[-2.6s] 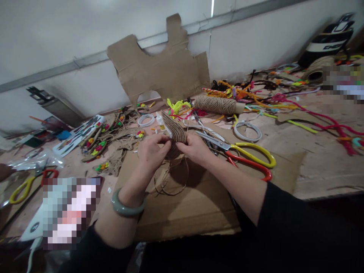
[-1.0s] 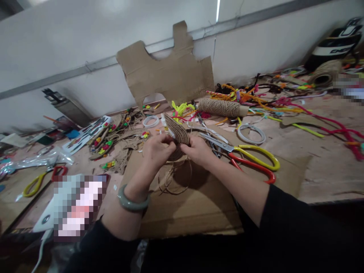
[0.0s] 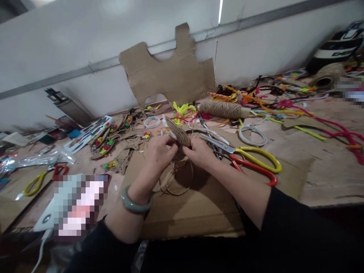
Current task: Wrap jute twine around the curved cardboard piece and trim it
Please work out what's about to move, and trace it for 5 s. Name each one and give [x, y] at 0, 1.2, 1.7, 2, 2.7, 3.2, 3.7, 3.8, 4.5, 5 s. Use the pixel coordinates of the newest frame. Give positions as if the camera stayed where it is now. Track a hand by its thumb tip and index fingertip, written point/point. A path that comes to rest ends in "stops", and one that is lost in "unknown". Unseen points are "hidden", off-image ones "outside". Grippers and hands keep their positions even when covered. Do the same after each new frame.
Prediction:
curved cardboard piece covered in jute twine: [183, 138] [178, 139] [180, 134] [183, 135] [184, 143] [185, 144] [185, 145] [186, 146] [186, 151] [187, 151]
white tape backing strip: [173, 136] [170, 135] [170, 132] [174, 136] [177, 146] [179, 146] [179, 148] [179, 149] [179, 151] [180, 152]
left hand: [174, 144]/[176, 144] [173, 144]/[175, 143] [174, 142]/[175, 142] [175, 143]/[177, 143] [181, 147]/[179, 149] [183, 144]/[181, 147] [182, 142]/[180, 145] [182, 143]/[180, 146] [177, 140]/[175, 144] [183, 145]/[180, 147]
right hand: [183, 147]/[180, 149] [180, 144]/[177, 144] [180, 143]/[178, 143] [182, 144]/[182, 145] [182, 146]/[179, 139] [182, 147]/[179, 140] stops

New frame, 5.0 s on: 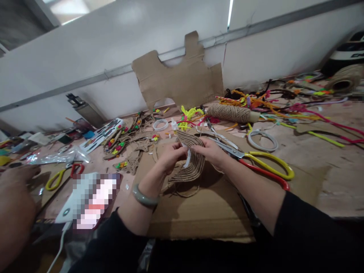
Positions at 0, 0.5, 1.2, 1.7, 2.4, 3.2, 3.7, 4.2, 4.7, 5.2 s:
curved cardboard piece covered in jute twine: [195, 155] [194, 153] [193, 149] [195, 149] [194, 142] [196, 139] [195, 142] stops
white tape backing strip: [188, 155] [186, 153] [186, 148] [186, 148] [187, 141] [189, 138] [187, 141] stops
left hand: [191, 149]/[188, 150] [188, 146]/[185, 148] [190, 148]/[185, 151] [191, 149]/[187, 152] [183, 144]/[182, 142] [190, 146]/[188, 150] [189, 147]/[186, 150] [191, 149]/[185, 153] [190, 149]/[186, 153] [184, 144]/[183, 146]

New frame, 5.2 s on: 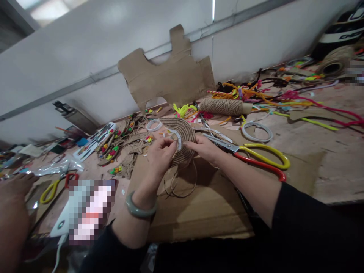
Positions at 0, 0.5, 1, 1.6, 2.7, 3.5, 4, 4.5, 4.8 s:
right hand: [181, 145]/[182, 146] [181, 148]/[181, 148] [181, 150]/[181, 151] [181, 150]/[182, 153] [183, 151]/[185, 155] [184, 151]/[185, 155] [182, 150]/[180, 151] [182, 146]/[181, 148] [181, 147]/[182, 152]

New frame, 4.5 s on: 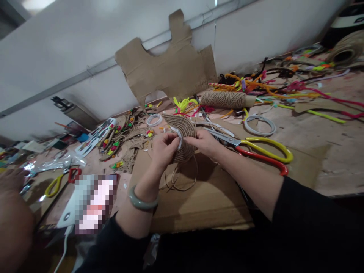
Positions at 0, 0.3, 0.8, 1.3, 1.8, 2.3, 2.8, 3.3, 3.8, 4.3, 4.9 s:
white tape backing strip: [180, 136] [176, 133] [175, 133] [175, 132] [174, 131] [173, 131] [175, 131] [176, 136] [178, 139] [181, 142] [182, 142]

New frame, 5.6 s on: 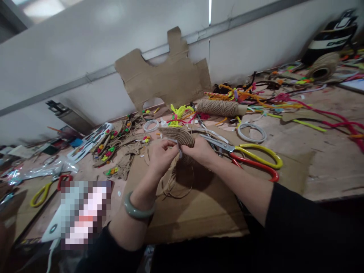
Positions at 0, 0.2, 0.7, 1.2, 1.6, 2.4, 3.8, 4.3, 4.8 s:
curved cardboard piece covered in jute twine: [185, 140] [187, 140] [190, 139] [190, 134] [190, 138] [185, 145] [184, 166] [184, 169] [185, 155]
white tape backing strip: [179, 148] [179, 148] [177, 145] [165, 138] [159, 137] hidden hidden hidden hidden
left hand: [179, 146]/[178, 148] [179, 145]/[177, 149] [178, 143]/[176, 147] [166, 135]/[162, 141] [171, 140]/[172, 147] [172, 139]/[171, 139] [174, 155]/[170, 149] [170, 160]/[168, 157] [167, 137]/[166, 136]
right hand: [181, 147]/[184, 150] [181, 146]/[180, 146] [184, 141]/[183, 141] [184, 136]/[184, 136] [183, 132]/[184, 132] [177, 141]/[178, 140] [176, 167]/[173, 169] [176, 172]/[172, 173] [173, 156]/[176, 160]

